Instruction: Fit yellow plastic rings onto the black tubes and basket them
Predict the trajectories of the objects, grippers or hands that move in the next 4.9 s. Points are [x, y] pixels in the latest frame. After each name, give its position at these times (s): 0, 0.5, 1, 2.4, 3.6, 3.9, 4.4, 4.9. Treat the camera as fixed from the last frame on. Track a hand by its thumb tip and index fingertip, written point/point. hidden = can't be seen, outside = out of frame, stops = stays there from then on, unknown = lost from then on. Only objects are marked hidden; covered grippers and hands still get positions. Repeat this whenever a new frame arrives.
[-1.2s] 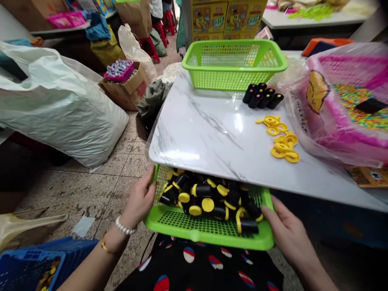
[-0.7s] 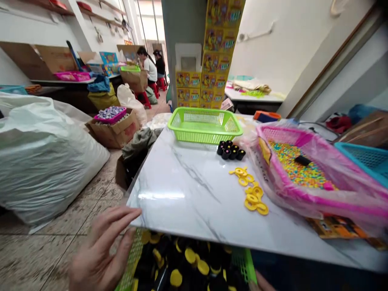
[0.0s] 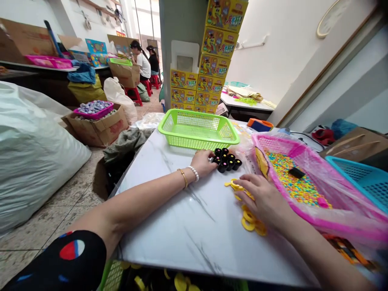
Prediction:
black plastic tube: [212, 158] [203, 185] [203, 191] [206, 194] [202, 192] [203, 192] [205, 241] hidden
yellow plastic ring with cap: hidden [217, 178] [208, 189] [208, 192] [207, 190] [207, 192] [210, 241] hidden
black plastic tube: [222, 167] [222, 167] [222, 167] [222, 167] [222, 167] [222, 167] [224, 166] [206, 189]
left hand: [215, 164]/[214, 158] [208, 194]/[206, 182] [210, 198]/[206, 195] [212, 201]/[205, 197] [210, 201]/[212, 195] [213, 200]/[212, 198] [214, 265]/[213, 240] [191, 237]/[197, 219]
right hand: [238, 192]/[234, 186] [215, 180]/[214, 180] [206, 183]/[211, 188] [203, 186]/[212, 189] [212, 184]/[212, 186] [204, 189]/[208, 187] [225, 170]/[228, 157] [208, 191]/[205, 183]

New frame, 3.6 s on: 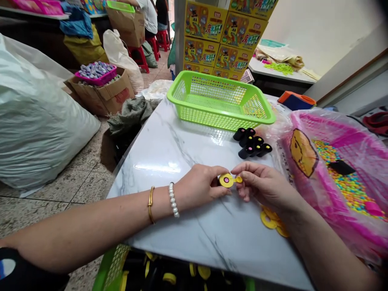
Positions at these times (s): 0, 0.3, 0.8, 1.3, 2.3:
black plastic tube: [219, 181] [220, 181] [226, 246] hidden hidden
yellow plastic ring with cap: [227, 180] [226, 181] [233, 248] hidden hidden
black plastic tube: [246, 152] [246, 152] [249, 152] [223, 177] [229, 186]
left hand: [229, 193]/[232, 186] [233, 192]/[232, 189] [238, 282]/[235, 245] [207, 239]/[216, 219] [241, 200]/[232, 182]
right hand: [236, 175]/[233, 176] [222, 178]/[227, 175] [250, 156]/[256, 141] [228, 181]/[224, 170] [253, 187]/[248, 179]

